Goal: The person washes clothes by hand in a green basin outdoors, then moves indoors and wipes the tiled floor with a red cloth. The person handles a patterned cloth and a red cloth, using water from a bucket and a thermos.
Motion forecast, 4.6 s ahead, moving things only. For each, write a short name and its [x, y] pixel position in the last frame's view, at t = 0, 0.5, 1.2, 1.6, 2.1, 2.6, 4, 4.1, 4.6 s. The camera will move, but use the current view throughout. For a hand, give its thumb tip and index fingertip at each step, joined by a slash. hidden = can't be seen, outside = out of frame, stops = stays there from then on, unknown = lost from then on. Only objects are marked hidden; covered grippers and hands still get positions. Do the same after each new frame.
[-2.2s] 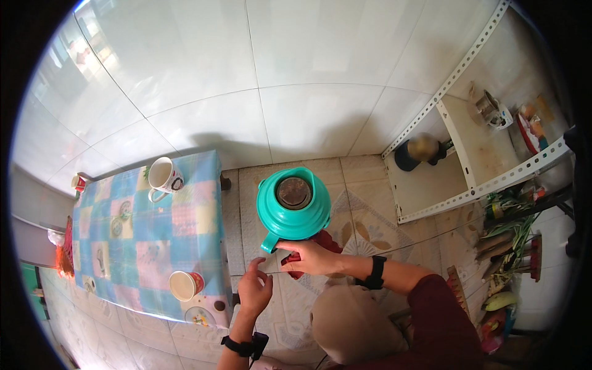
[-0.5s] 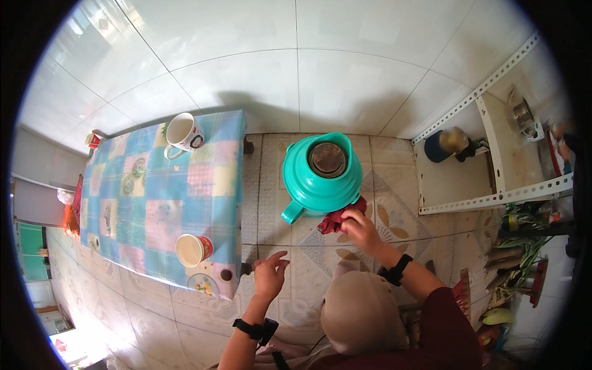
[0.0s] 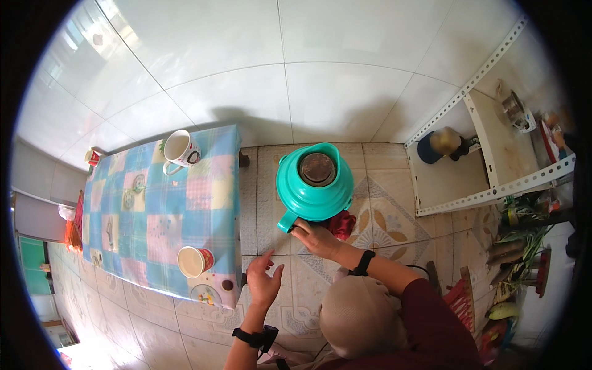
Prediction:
red cloth: [339, 225] [347, 220] [362, 209] [392, 193] [367, 159] [366, 157] [389, 150] [389, 149] [387, 155]
teal thermos: [314, 182] [314, 182] [297, 208] [290, 220] [296, 211] [292, 216] [279, 229] [281, 228] [274, 233]
left hand: [282, 265]/[274, 252] [295, 237]/[282, 220] [268, 255]/[259, 247] [256, 269]/[246, 256] [262, 265]/[251, 250] [259, 266]/[247, 254] [249, 275]/[236, 266] [250, 274]/[236, 265] [244, 280]/[225, 269]
right hand: [300, 236]/[297, 233] [363, 211]/[368, 208] [341, 214]/[361, 197] [388, 191]/[402, 179] [356, 160]/[360, 148] [373, 148]/[372, 143] [399, 141]/[402, 144] [401, 141]/[404, 143] [403, 143]/[406, 148]

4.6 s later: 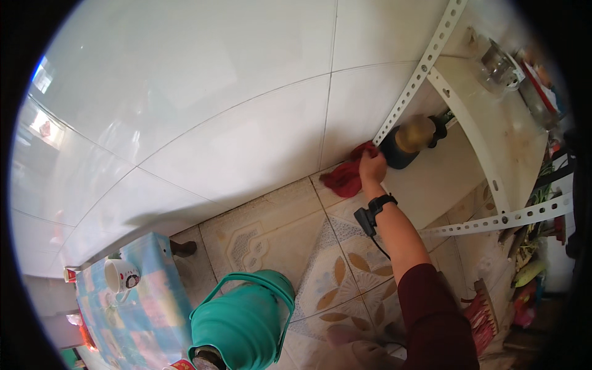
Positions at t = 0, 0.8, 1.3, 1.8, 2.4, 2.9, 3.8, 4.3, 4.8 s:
red cloth: [347, 174] [258, 204] [208, 221] [262, 184] [244, 200] [239, 193] [223, 140] [226, 172] [251, 188]
teal thermos: [241, 324] [249, 328] [249, 328] [252, 325] [253, 323] [251, 321] [251, 316] stops
left hand: [236, 365]/[214, 361] [241, 367]/[218, 359] [243, 365]/[219, 353] [244, 361]/[226, 351] [245, 362]/[232, 353] [243, 361]/[229, 354] [241, 355]/[229, 353] stops
right hand: [362, 152]/[368, 155] [276, 185]/[281, 185] [215, 207]/[220, 207] [261, 179]/[267, 168] [246, 200]/[238, 197] [239, 209]/[232, 209] [216, 138]/[203, 138] [214, 180]/[206, 181] [253, 193]/[246, 191]

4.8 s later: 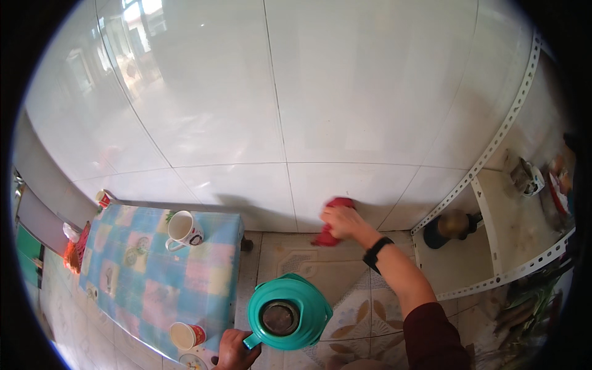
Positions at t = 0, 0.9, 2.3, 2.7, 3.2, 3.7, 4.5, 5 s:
red cloth: [332, 220] [399, 242] [373, 172] [349, 232] [354, 176] [349, 185] [350, 192] [383, 204]
right hand: [331, 224]/[328, 220] [399, 222]/[399, 218] [366, 153]/[372, 153] [356, 231]/[353, 230] [339, 155]/[336, 149] [342, 167]/[343, 164] [350, 175]/[350, 172] [384, 179]/[384, 173]

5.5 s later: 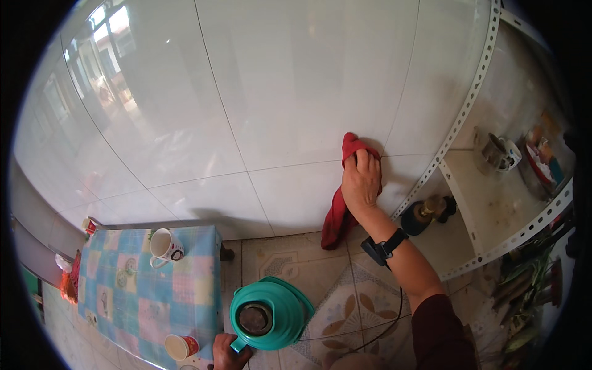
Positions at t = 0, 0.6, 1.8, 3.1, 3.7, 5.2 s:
red cloth: [349, 190] [330, 203] [327, 222] [374, 263] [349, 308] [339, 197]
left hand: [244, 347]/[237, 340] [245, 346]/[239, 339] [246, 348]/[239, 339] [333, 359]/[331, 340] [339, 316]/[346, 308] [311, 357]/[309, 346]
right hand: [349, 169]/[348, 163] [325, 182]/[325, 179] [302, 221]/[302, 220] [388, 229]/[380, 236] [363, 310]/[356, 286] [346, 200]/[342, 188]

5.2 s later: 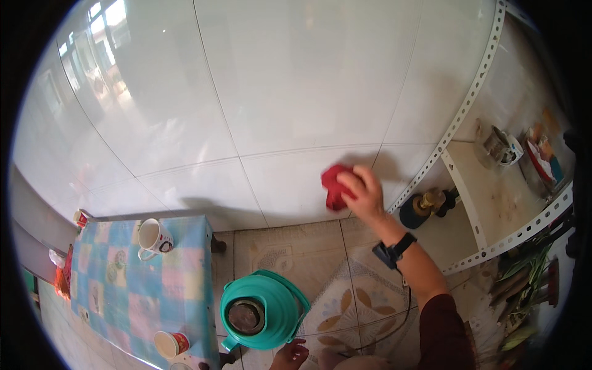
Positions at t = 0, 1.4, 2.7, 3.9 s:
red cloth: [337, 186] [355, 222] [395, 186] [395, 191]
left hand: [307, 355]/[304, 343] [295, 358]/[294, 349] [294, 349]/[293, 342] [296, 352]/[295, 345]
right hand: [344, 189]/[340, 177] [343, 224]/[341, 220] [394, 187]/[407, 180] [393, 188]/[399, 189]

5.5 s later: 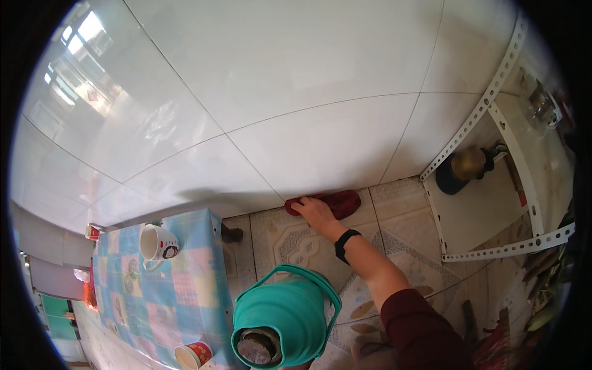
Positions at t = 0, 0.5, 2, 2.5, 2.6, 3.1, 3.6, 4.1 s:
red cloth: [328, 204] [371, 170] [410, 203] [416, 228] [416, 221] [380, 258] [327, 224] [300, 218]
left hand: [317, 352]/[315, 343] [322, 350]/[322, 342] [317, 346]/[317, 339] [324, 345]/[324, 336] [320, 345]/[319, 337] [315, 349]/[313, 344] [287, 357]/[283, 352] [267, 361]/[261, 351]
right hand: [303, 209]/[295, 205] [361, 178]/[358, 173] [407, 192]/[417, 177] [415, 219]/[420, 204] [411, 210]/[418, 195] [359, 266]/[351, 251] [306, 236]/[297, 227] [278, 228]/[269, 215]

